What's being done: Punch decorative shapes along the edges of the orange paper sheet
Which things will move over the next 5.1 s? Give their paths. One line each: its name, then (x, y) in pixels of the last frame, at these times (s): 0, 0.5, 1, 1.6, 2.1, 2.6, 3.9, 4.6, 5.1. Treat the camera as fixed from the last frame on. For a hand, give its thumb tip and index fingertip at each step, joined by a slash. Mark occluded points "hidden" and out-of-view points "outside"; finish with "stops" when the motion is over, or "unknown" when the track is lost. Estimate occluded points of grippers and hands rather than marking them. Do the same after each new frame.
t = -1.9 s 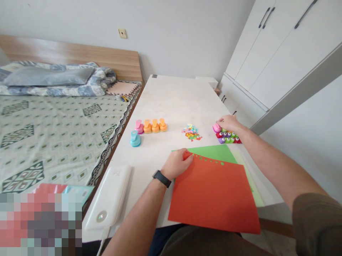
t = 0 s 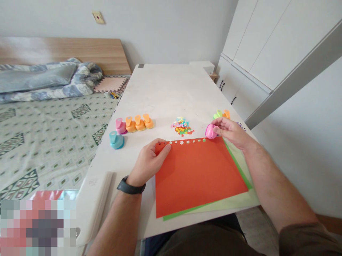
pink craft punch: (211, 132) (212, 132) (211, 131) (212, 131) (211, 131) (211, 137) (212, 141) stops
right hand: (214, 129)/(212, 125) (216, 130)/(213, 126) (216, 129)/(213, 125) (216, 129)/(213, 125) (216, 129)/(213, 125) (214, 133)/(211, 129) (212, 137)/(208, 134) stops

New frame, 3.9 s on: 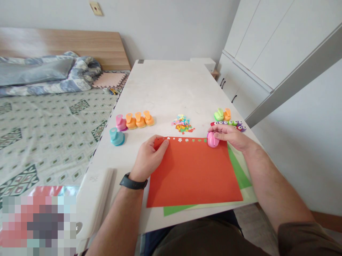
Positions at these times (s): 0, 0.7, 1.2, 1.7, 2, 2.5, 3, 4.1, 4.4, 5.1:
orange paper sheet: (193, 169) (193, 169) (192, 169) (194, 168) (194, 171) (194, 172) (195, 175) (195, 181) (194, 185) (193, 186)
pink craft punch: (213, 139) (212, 140) (212, 141) (213, 139) (212, 140) (215, 128) (212, 128) (177, 120) (146, 133) (127, 136)
left hand: (170, 141)/(168, 144) (170, 141)/(168, 143) (170, 141)/(168, 144) (170, 142)/(168, 144) (171, 143)/(169, 145) (171, 143)/(169, 146) (171, 145)/(168, 150) (173, 149)/(171, 153) (172, 149)/(171, 152) (170, 153)/(176, 147)
right hand: (213, 135)/(209, 132) (212, 136)/(208, 132) (212, 136)/(209, 133) (212, 134)/(213, 131) (211, 135)/(211, 132) (219, 123)/(219, 120) (216, 122)/(217, 120) (170, 111)/(177, 114) (133, 130)/(143, 130) (118, 131)/(127, 136)

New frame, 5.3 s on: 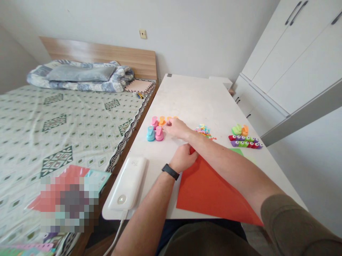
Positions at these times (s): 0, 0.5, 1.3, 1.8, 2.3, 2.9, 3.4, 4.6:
orange paper sheet: (215, 185) (218, 178) (221, 181) (215, 182) (214, 181) (213, 181) (212, 182) (208, 179)
lime green craft punch: (236, 130) (236, 130) (236, 130) (236, 129) (236, 128) (230, 139) stops
left hand: (199, 151)/(200, 151) (200, 148)/(197, 151) (202, 148)/(203, 144) (204, 153)/(203, 156) (203, 152)/(201, 156) (203, 152)/(202, 156) (203, 152)/(201, 156) (202, 149)/(200, 152)
right hand: (162, 127)/(166, 130) (218, 133)/(216, 134) (230, 150)/(228, 152) (232, 133)/(231, 134) (234, 126)/(237, 126) (232, 139)/(232, 134) (232, 139)/(227, 135) (232, 138)/(228, 134)

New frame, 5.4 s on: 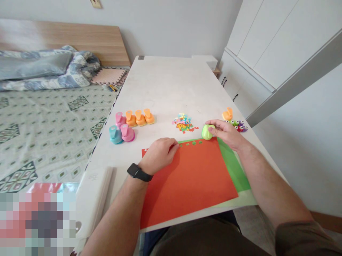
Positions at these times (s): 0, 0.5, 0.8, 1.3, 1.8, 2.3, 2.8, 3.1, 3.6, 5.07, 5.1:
lime green craft punch: (208, 132) (207, 137) (207, 138) (208, 139) (207, 140) (207, 140) (207, 141) (207, 140) (207, 141) (207, 137) (207, 135)
right hand: (209, 129)/(205, 124) (207, 135)/(203, 129) (207, 136)/(202, 132) (207, 136)/(204, 133) (207, 137)/(203, 133) (206, 137)/(203, 133) (205, 137)/(203, 134) (205, 137)/(203, 134) (205, 138)/(203, 135) (206, 132)/(205, 129) (206, 131)/(205, 128)

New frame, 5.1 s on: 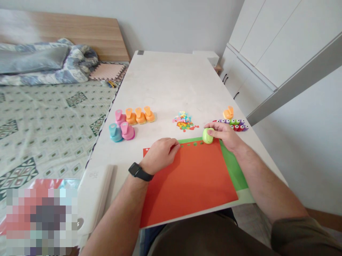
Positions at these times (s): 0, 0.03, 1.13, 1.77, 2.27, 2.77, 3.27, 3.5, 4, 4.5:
lime green craft punch: (208, 136) (208, 134) (208, 140) (202, 130) (185, 127) (142, 130) (137, 131) stops
left hand: (179, 146)/(178, 150) (179, 146)/(178, 150) (181, 151)/(180, 155) (181, 151)/(180, 155) (181, 151)/(179, 155) (180, 152)/(181, 154) (179, 151)/(183, 149) (179, 152)/(184, 151) (178, 151)/(185, 147) (180, 151)/(178, 156)
right hand: (207, 131)/(206, 128) (207, 131)/(206, 127) (207, 130)/(205, 133) (204, 122)/(204, 123) (181, 120)/(187, 120) (133, 124)/(143, 127) (130, 125)/(140, 130) (128, 125)/(141, 131) (129, 127)/(140, 134) (149, 113)/(157, 116)

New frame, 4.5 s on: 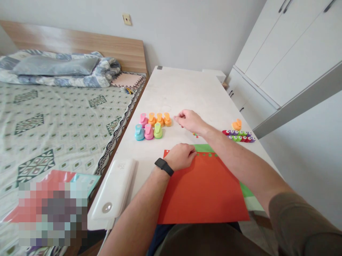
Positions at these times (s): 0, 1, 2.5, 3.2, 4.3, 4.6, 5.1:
orange craft punch: (237, 125) hidden (228, 141) (228, 143) stops

